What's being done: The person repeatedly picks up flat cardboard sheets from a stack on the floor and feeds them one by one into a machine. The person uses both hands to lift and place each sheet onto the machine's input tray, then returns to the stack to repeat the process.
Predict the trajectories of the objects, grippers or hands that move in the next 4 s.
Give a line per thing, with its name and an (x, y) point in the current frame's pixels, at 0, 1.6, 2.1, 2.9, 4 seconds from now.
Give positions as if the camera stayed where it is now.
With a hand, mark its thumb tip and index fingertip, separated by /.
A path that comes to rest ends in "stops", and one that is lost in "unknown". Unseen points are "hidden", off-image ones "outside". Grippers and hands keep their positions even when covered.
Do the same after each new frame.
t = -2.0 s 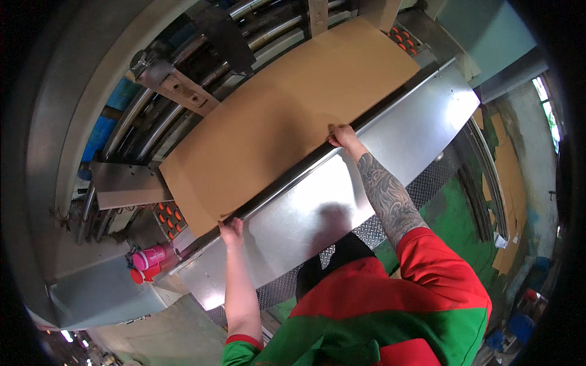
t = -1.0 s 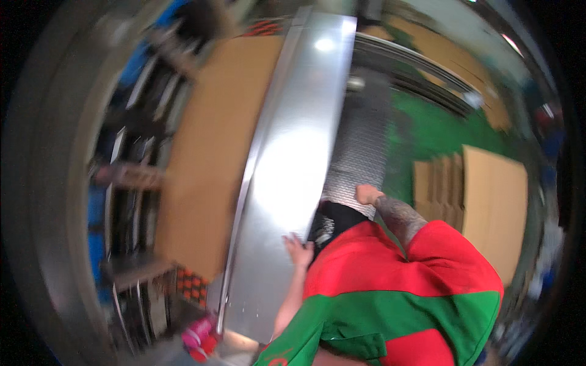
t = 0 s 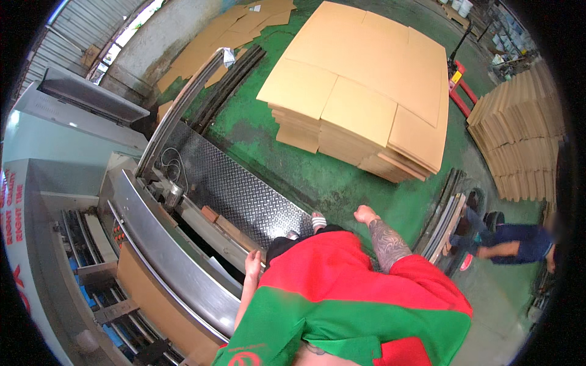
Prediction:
large single cardboard sheet: (366, 57) (350, 49) (351, 43) (289, 15) outside
left hand: (260, 251)/(256, 251) (288, 56)/(290, 58) (300, 50)/(304, 53) (241, 23)/(247, 22) (233, 4)/(235, 4)
right hand: (355, 213)/(360, 215) (308, 64)/(314, 61) (314, 66)/(323, 67) (303, 25)/(305, 26) outside

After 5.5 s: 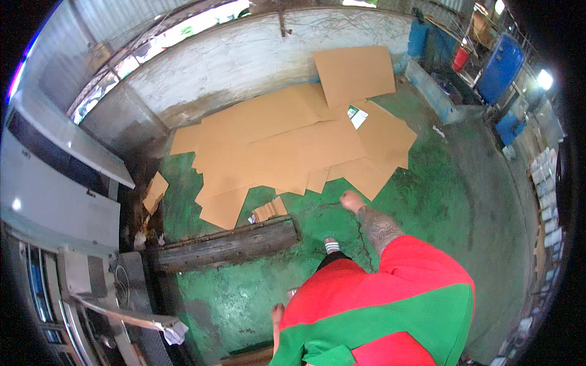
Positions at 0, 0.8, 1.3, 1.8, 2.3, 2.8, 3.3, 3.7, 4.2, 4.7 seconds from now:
left hand: (280, 303)/(280, 302) (283, 354)/(288, 351) (273, 363)/(274, 362) outside outside outside outside outside outside outside
right hand: (341, 200)/(343, 201) (246, 278)/(245, 274) (215, 333)/(215, 331) (203, 353)/(203, 350) outside outside outside outside outside outside

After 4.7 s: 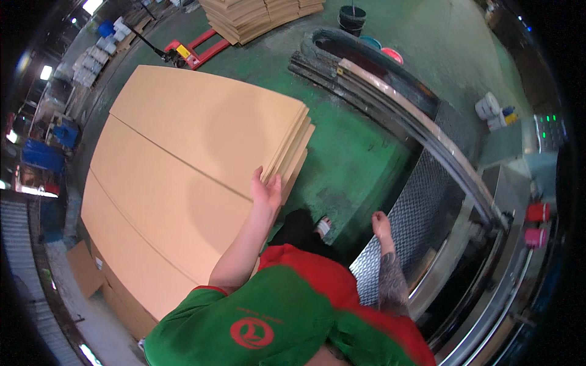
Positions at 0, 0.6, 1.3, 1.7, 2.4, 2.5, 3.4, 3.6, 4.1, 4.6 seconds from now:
thick bundle of cardboard sheets: (211, 124) (200, 113) (215, 119) (226, 112) (207, 91) (197, 83) (206, 121) (207, 125) (218, 121) (219, 121)
left hand: (257, 169)/(268, 171) (257, 176)/(273, 177) (270, 133)/(275, 134) (285, 149)/(283, 150) (260, 104)/(253, 104) (268, 103)/(256, 103) (255, 166)/(273, 167) (254, 164)/(271, 167) (253, 151)/(263, 165) (289, 196)/(290, 207)
right hand: (371, 215)/(371, 213) (357, 145)/(353, 138) (280, 66)/(279, 73) (298, 86)/(296, 91) (260, 34)/(256, 44) (255, 25)/(252, 37) (264, 90)/(273, 93) (263, 88)/(273, 91) (250, 83)/(253, 93) (289, 104)/(289, 116)

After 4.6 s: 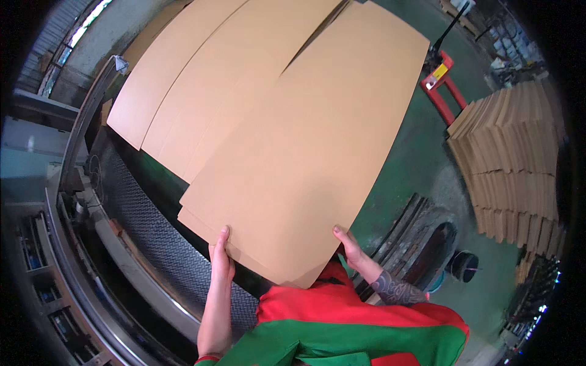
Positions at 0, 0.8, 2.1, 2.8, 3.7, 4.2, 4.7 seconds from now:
thick bundle of cardboard sheets: (307, 151) (246, 172) (177, 245) (134, 333) (106, 349) outside outside
left hand: (224, 229)/(222, 223) (149, 222)/(157, 212) (145, 311)/(138, 299) outside outside outside outside
right hand: (336, 228)/(328, 221) (270, 250)/(262, 237) (270, 159)/(267, 148) (68, 266)/(69, 266) (93, 299)/(103, 309) unknown

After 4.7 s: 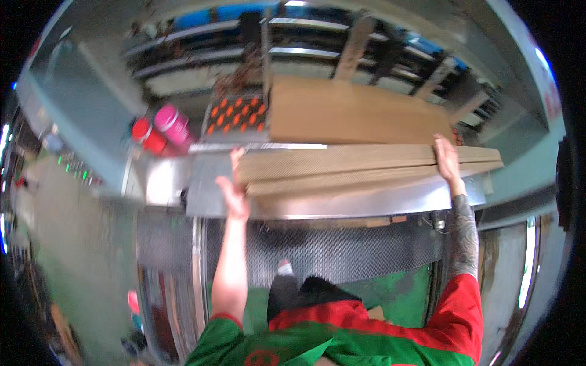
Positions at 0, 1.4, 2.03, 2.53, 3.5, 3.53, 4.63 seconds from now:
thick bundle of cardboard sheets: (357, 167) (388, 147) (377, 149) (375, 156) (403, 158) (403, 160) (390, 154)
left hand: (213, 184)/(234, 156) (254, 152)/(240, 143) (259, 161)/(243, 149) (263, 189)/(258, 171) (329, 152)/(314, 119) (331, 151)/(319, 117) (330, 162)/(333, 123)
right hand: (436, 142)/(434, 136) (423, 140)/(425, 126) (426, 145)/(427, 126) (423, 136)/(425, 120) (413, 124)/(415, 112) (413, 124)/(415, 112) (417, 128)/(419, 114)

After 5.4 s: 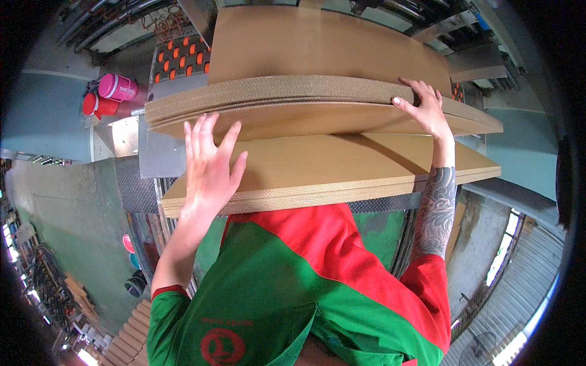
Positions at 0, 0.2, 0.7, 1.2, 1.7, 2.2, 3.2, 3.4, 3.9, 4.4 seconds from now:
thick bundle of cardboard sheets: (320, 142) (318, 143) (321, 140) (312, 139) (308, 138) (310, 138) (293, 158) (286, 162) (279, 158) (307, 113)
left hand: (238, 154)/(240, 118) (242, 151)/(244, 116) (247, 140)/(247, 112) (261, 191)/(257, 188) (262, 189)/(257, 186) (256, 148)/(251, 146) (140, 131)/(178, 107) (130, 155)/(162, 127) (140, 162)/(170, 122) (149, 100)/(179, 66)
right hand: (393, 103)/(403, 81) (393, 102)/(402, 83) (393, 103)/(403, 83) (396, 101)/(405, 82) (396, 97)/(405, 79) (396, 96)/(405, 78) (402, 138)/(416, 111) (407, 152)/(423, 119) (400, 158)/(404, 137) (411, 109)/(417, 92)

